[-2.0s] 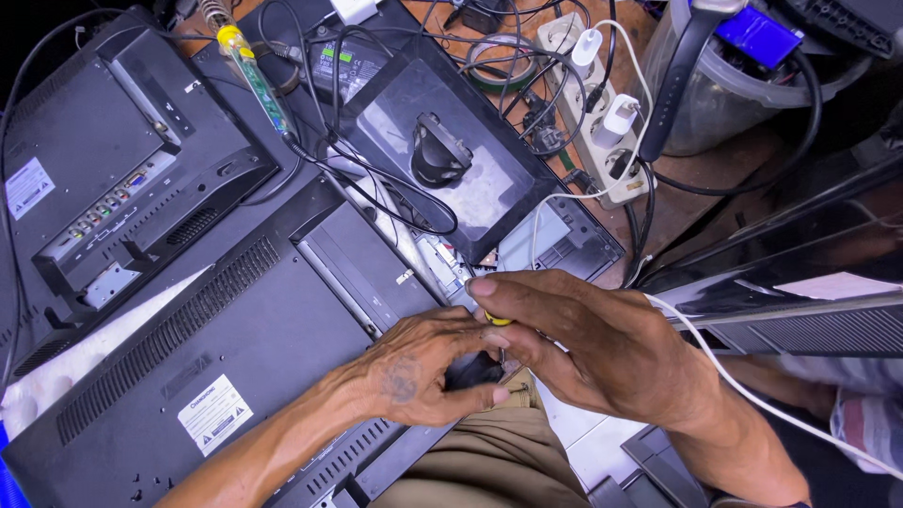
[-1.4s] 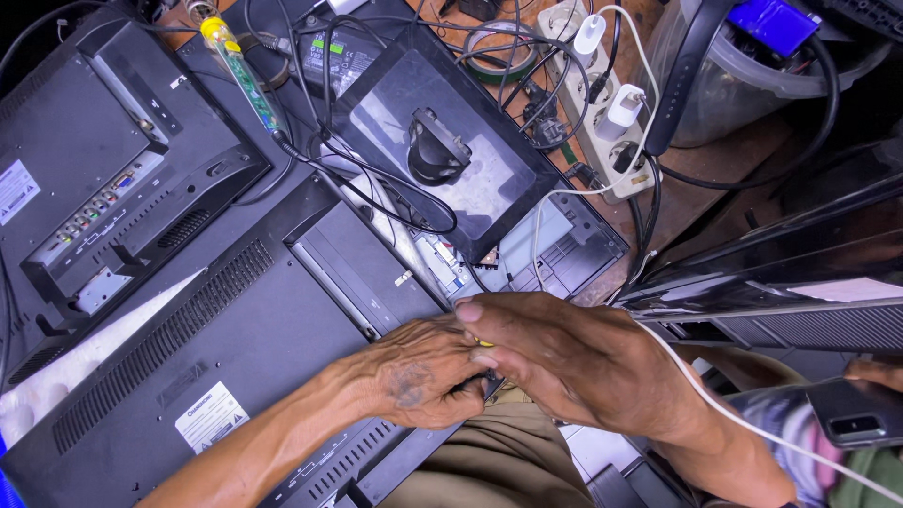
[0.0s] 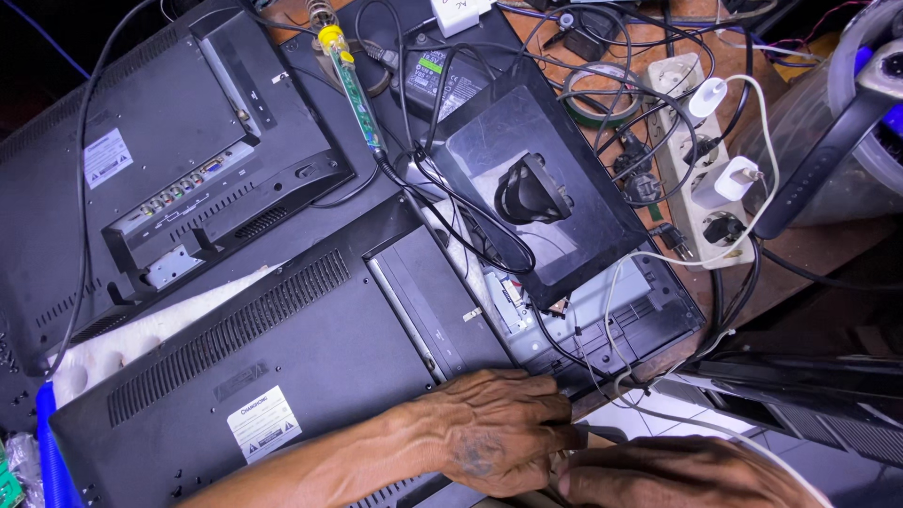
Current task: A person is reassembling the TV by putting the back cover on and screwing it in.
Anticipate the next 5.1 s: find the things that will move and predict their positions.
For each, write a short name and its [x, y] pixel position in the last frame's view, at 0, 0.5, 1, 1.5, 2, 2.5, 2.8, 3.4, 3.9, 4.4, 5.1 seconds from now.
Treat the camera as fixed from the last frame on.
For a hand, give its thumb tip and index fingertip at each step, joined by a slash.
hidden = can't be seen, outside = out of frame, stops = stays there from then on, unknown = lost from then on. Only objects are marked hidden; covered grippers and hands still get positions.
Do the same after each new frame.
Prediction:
yellow and black screwdriver: hidden hidden hidden [578, 479] [562, 466] [563, 466] [564, 465] [599, 501] [261, 483] outside outside
left hand: [556, 474]/[569, 454] [551, 476]/[562, 454] [562, 498]/[563, 447] [537, 487]/[573, 429] [554, 488]/[570, 423] [551, 489]/[566, 427] [546, 489]/[566, 422] outside/[557, 417] outside [169, 501]/[172, 490] [143, 494]/[155, 463]
right hand: outside/[565, 484] outside/[566, 477] outside/[569, 496] outside/[606, 491] outside/[564, 498] outside/[551, 479] outside/[558, 489] outside/[586, 493] [312, 491]/[257, 463] outside/[24, 491] outside

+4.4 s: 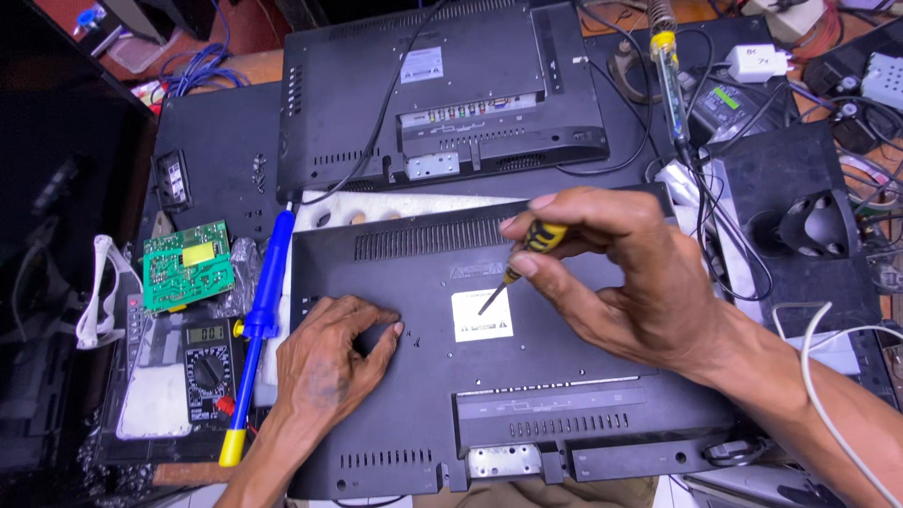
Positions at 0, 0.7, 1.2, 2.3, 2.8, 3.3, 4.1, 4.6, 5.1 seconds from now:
yellow and black screwdriver: [523, 258] [489, 223] [673, 240] [808, 253] outside outside hidden hidden [811, 239]
small black screw: hidden [442, 287] hidden hidden [695, 298] [709, 298] hidden hidden hidden
left hand: [395, 331]/[392, 325] [437, 300]/[448, 283] [438, 328]/[444, 310] [550, 321]/[538, 320] [688, 308]/[695, 295] [698, 309]/[719, 297] [687, 307]/[675, 301] [673, 304]/[663, 302] [672, 298]/[664, 294]
right hand: [527, 267]/[556, 209] [492, 226]/[527, 167] [667, 249]/[724, 176] [779, 263]/[871, 205] [893, 278]/outside [859, 260]/outside [786, 264]/[854, 208] [782, 271]/[827, 224] [775, 280]/[817, 240]

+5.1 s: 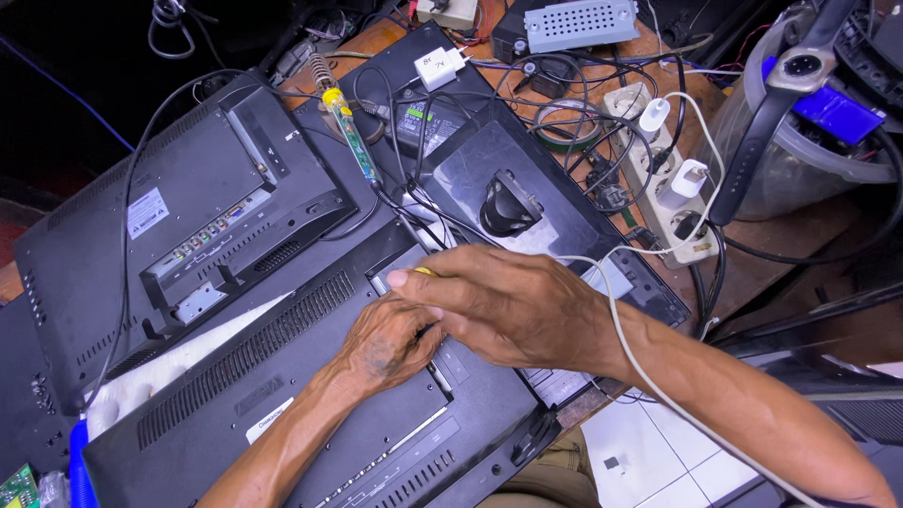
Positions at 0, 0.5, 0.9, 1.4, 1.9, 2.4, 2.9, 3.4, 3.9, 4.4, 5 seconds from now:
yellow and black screwdriver: [423, 274] hidden hidden hidden hidden [429, 293] [458, 285] [447, 296] [436, 308] [424, 320] [296, 455]
left hand: [445, 323]/[441, 321] [442, 324]/[443, 322] [443, 321]/[447, 312] [443, 310]/[427, 300] [452, 313]/[443, 315] [463, 322]/[436, 291] [462, 316]/[449, 290] [464, 334]/[445, 298] [438, 319]/[442, 312] outside outside
right hand: [433, 313]/[405, 286] [431, 316]/[411, 284] [434, 308]/[423, 280] [435, 310]/[416, 287] [425, 308]/[429, 284] [446, 308]/[431, 281] [455, 297]/[456, 265] [443, 327]/[427, 307] [425, 321]/[425, 305] [445, 333]/[428, 307] [322, 458]/[279, 440]

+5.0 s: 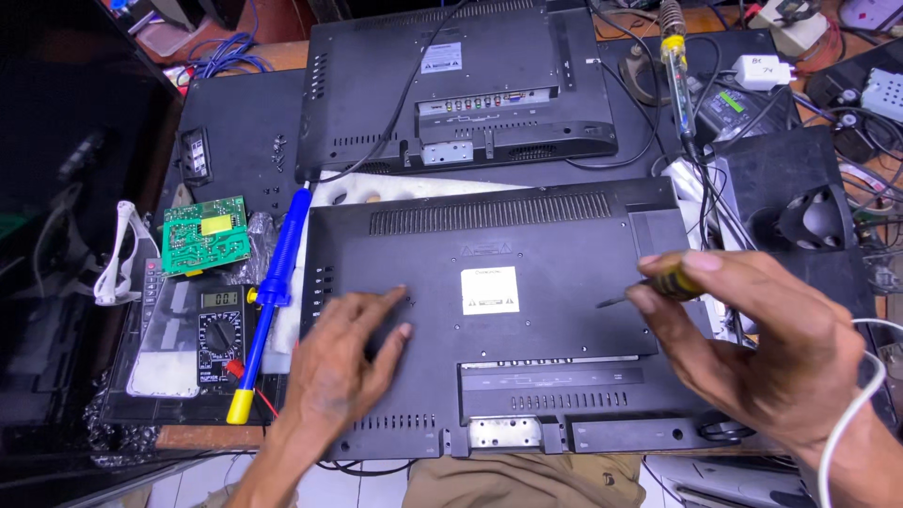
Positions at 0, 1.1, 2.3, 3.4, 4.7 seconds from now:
yellow and black screwdriver: [656, 288] [542, 238] [556, 275] [529, 291] [520, 198]
small black screw: hidden [402, 299] [473, 350] [483, 350] [462, 310]
left hand: [415, 341]/[410, 297] [393, 315]/[405, 303] [471, 366]/[478, 347] [481, 365]/[490, 342] [447, 326]/[462, 300]
right hand: [644, 308]/[701, 261] [546, 255]/[583, 186] [553, 299]/[591, 239] [522, 323]/[552, 260] [529, 167]/[544, 129]

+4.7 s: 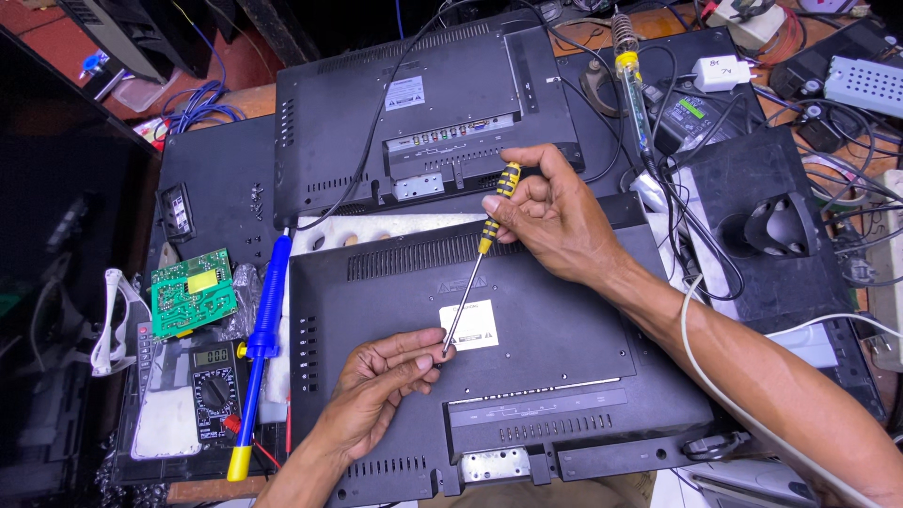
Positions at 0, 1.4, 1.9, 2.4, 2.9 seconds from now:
yellow and black screwdriver: [487, 240] [485, 398] [471, 393] [470, 389] [469, 384]
left hand: [431, 369]/[445, 339] [455, 410]/[437, 328] [459, 412]/[450, 339] [454, 411]/[440, 339] [471, 419]/[470, 375]
right hand: [491, 211]/[503, 169] [482, 423]/[473, 404] [454, 419]/[453, 404] [448, 419]/[430, 403] [453, 408]/[462, 392]

